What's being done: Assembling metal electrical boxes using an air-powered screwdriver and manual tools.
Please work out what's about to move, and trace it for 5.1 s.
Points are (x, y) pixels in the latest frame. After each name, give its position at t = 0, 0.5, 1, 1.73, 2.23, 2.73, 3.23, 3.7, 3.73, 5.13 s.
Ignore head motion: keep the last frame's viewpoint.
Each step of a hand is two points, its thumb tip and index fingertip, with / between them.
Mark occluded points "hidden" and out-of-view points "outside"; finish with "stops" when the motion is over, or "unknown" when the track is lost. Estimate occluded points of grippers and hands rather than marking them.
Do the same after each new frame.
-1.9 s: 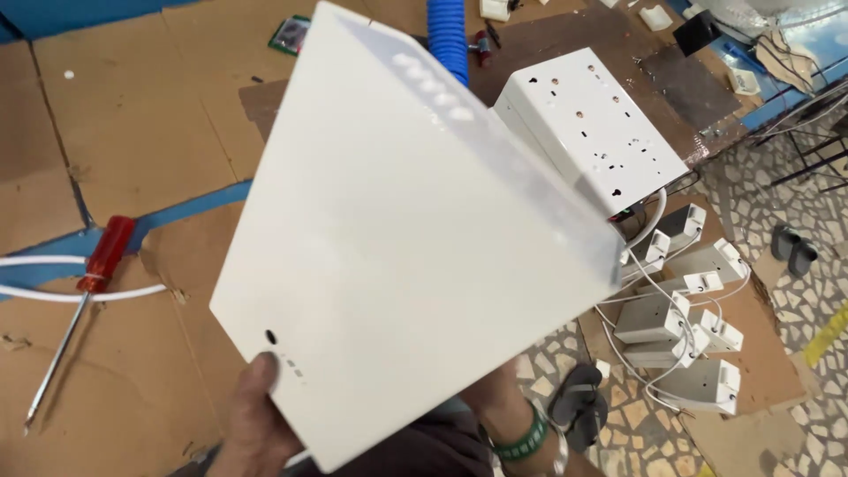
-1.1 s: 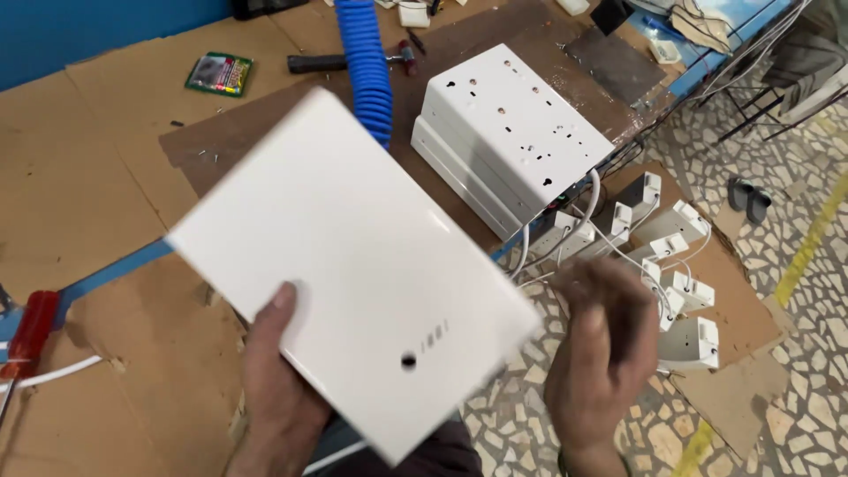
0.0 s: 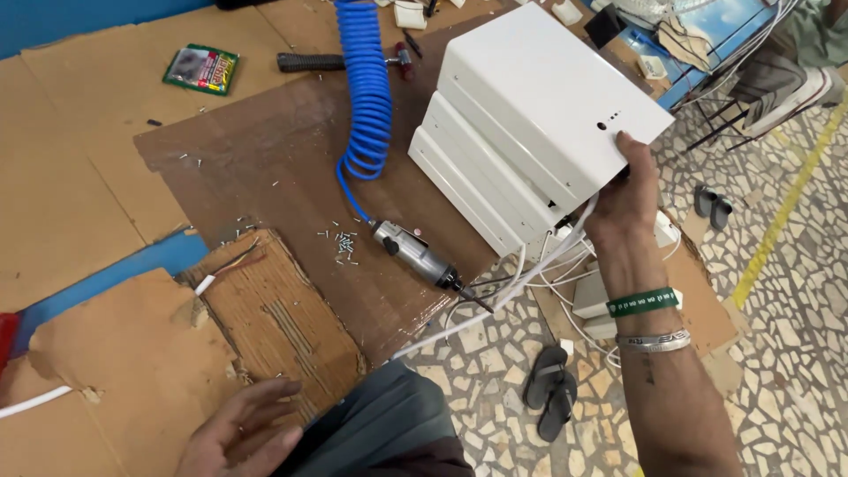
white metal electrical box with cable: (550, 106) (538, 107) (508, 127) stops
white metal electrical box with cable: hidden hidden hidden outside outside outside outside outside outside (104, 459)
red-handled screwdriver: (7, 338) (7, 338) (7, 338) (7, 338) (7, 338) (7, 338) (72, 386) (61, 304) (63, 293) (22, 331)
left hand: (299, 426)/(290, 379) (327, 426)/(313, 376) (336, 430)/(320, 385) outside/(163, 441) outside outside outside outside outside outside/(36, 414)
right hand: (623, 137)/(609, 126) (621, 131)/(591, 132) (596, 217)/(598, 223) unknown

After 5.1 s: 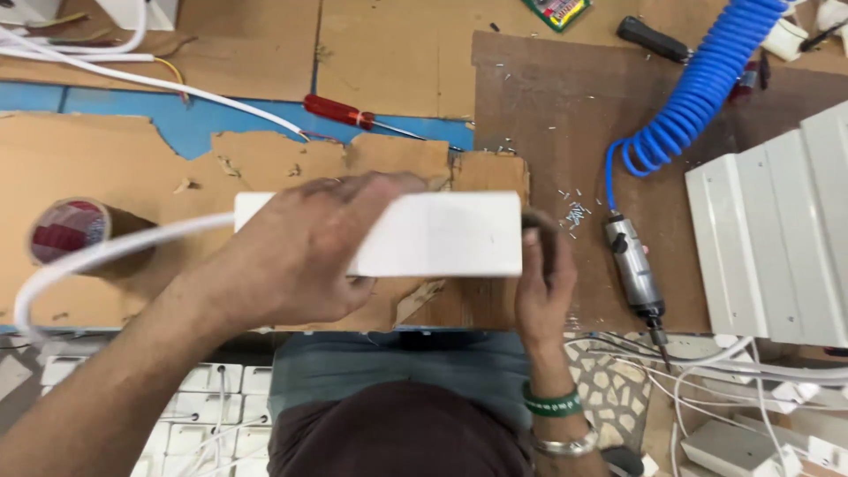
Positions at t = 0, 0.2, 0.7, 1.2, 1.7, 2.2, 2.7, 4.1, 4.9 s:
white metal electrical box with cable: (380, 235) (391, 217) (378, 221) (369, 223) (394, 217) (393, 222) (366, 224) stops
silver air screwdriver with blue coiled hose: (635, 269) (635, 269) (635, 269) (635, 269) (635, 269) (626, 259) (639, 266) (701, 341) (703, 336)
left hand: (360, 275)/(398, 174) (386, 258)/(408, 175) (419, 274)/(396, 173) (427, 271)/(396, 175) (434, 263)/(403, 161) (433, 276)/(403, 172) (517, 356)/(522, 320) (529, 354)/(547, 317) (559, 257)/(564, 251)
right hand: (524, 240)/(519, 216) (556, 220)/(512, 183) (567, 201)/(504, 172) (561, 205)/(523, 185) (584, 229)/(562, 226) (602, 259)/(642, 245) (636, 244)/(635, 259) (743, 327)/(679, 327) (739, 334)/(668, 321)

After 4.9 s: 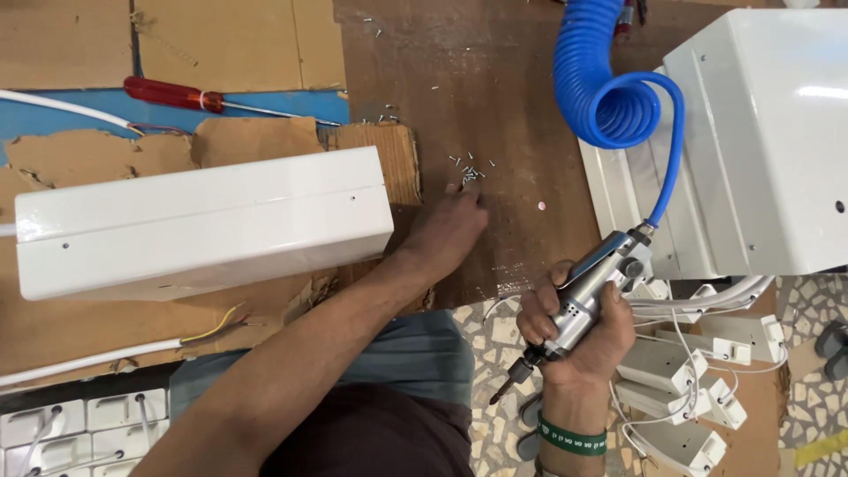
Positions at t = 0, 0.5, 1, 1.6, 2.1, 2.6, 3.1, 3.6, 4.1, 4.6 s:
silver air screwdriver with blue coiled hose: (592, 291) (582, 291) (580, 289) (555, 268) (523, 240) (434, 255) (386, 265) (429, 264) (443, 214) (368, 207)
small silver screw: hidden hidden hidden hidden hidden hidden (321, 312) (329, 320) (340, 284) (306, 290)
left hand: (465, 224)/(470, 217) (458, 238)/(453, 240) (455, 241)/(457, 241) (358, 349)/(384, 347) (330, 335)/(358, 325) (312, 313)/(329, 322) (300, 319)/(322, 305) (308, 329)/(339, 306) (338, 304)/(336, 286) (313, 307)/(305, 288)
right hand: (622, 287)/(561, 281) (608, 280)/(554, 273) (608, 279)/(556, 269) (583, 257)/(530, 252) (533, 225)/(492, 218) (488, 233)/(431, 208) (423, 248)/(390, 211) (469, 260)/(418, 213) (468, 190)/(439, 158) (408, 174)/(383, 162)

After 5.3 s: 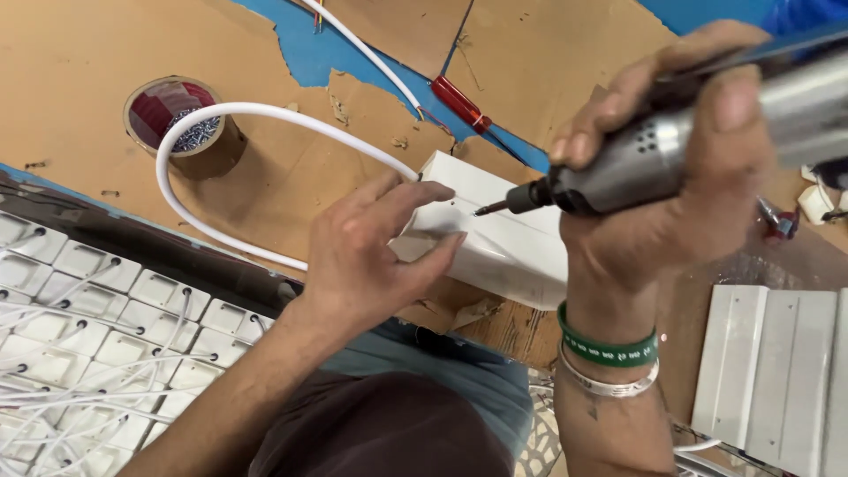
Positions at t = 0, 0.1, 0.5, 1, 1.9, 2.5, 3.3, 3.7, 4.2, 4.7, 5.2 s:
silver air screwdriver with blue coiled hose: (696, 139) (668, 124) (626, 100) (595, 95) (594, 101) (592, 100) (591, 98) (595, 93) (582, 96) (570, 129) (574, 134)
small silver screw: (474, 213) (465, 208) (456, 201) (451, 207) (450, 209) (453, 209) (454, 210) (454, 210) (450, 211) (447, 216) (447, 218)
left hand: (455, 234)/(445, 194) (459, 230)/(448, 196) (456, 213)/(452, 194) (455, 212)/(443, 203) (454, 215)/(444, 201) (456, 218)/(444, 205) (457, 217)/(444, 207) (457, 218)/(445, 206) (456, 219)/(443, 206) (454, 224)/(443, 211) (453, 226)/(442, 213)
right hand: (735, 119)/(669, 102) (684, 104)/(632, 91) (596, 79)/(573, 58) (470, 124)/(486, 90) (508, 121)/(519, 94) (518, 111)/(515, 78) (545, 125)/(536, 87) (559, 117)/(546, 73) (551, 125)/(536, 71) (532, 165)/(525, 98) (532, 166)/(531, 114)

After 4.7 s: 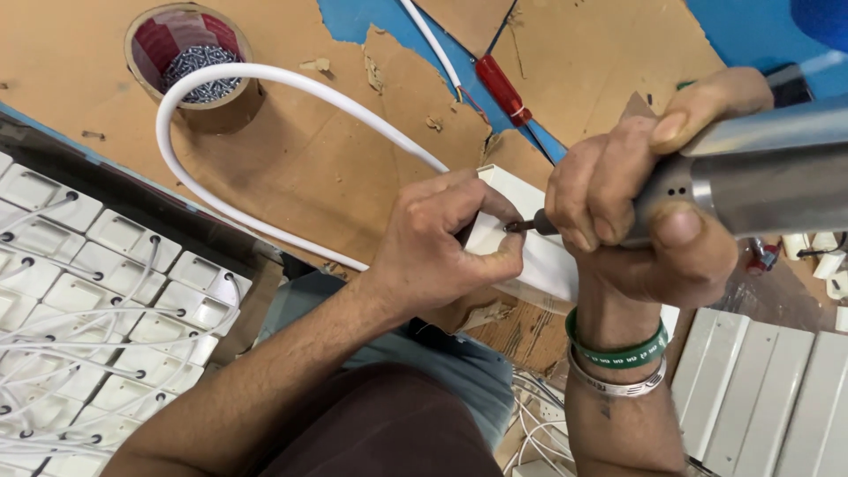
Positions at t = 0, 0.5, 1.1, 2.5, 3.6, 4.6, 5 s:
white metal electrical box with cable: (562, 261) (559, 263) (559, 262) (559, 263) (557, 282) stops
silver air screwdriver with blue coiled hose: (735, 186) (737, 192) (736, 188) (732, 193) (792, 476) outside outside
left hand: (516, 237)/(508, 222) (515, 239)/(507, 223) (514, 235)/(503, 222) (516, 238)/(505, 222) (434, 334)/(456, 317) (539, 428)/(552, 396) (561, 419)/(562, 402)
right hand: (673, 214)/(681, 136) (671, 214)/(682, 155) (665, 204)/(676, 141) (654, 217)/(659, 157) (825, 471)/(809, 436) outside outside

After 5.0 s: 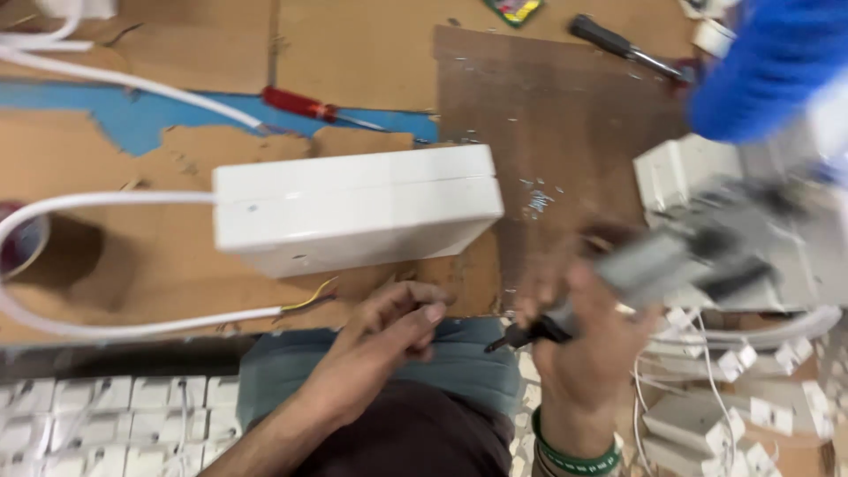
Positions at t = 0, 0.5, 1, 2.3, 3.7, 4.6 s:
white metal electrical box with cable: (358, 209) (354, 198) (365, 188) (363, 188) (350, 186) (350, 186)
silver air screwdriver with blue coiled hose: (649, 272) (572, 217) (582, 220) (582, 220) (619, 234) (682, 209)
small silver screw: (252, 208) (254, 206) (257, 205) (260, 188) (248, 172) (248, 172)
left hand: (434, 314)/(446, 299) (440, 233)/(411, 126) (444, 225)/(405, 157) (445, 232)/(416, 156) (435, 229)/(457, 213) (469, 256)/(474, 244)
right hand: (594, 269)/(607, 236) (557, 229)/(590, 213) (529, 142)/(473, 133) (510, 160)/(476, 153) (611, 218)/(612, 205) (702, 185)/(692, 159)

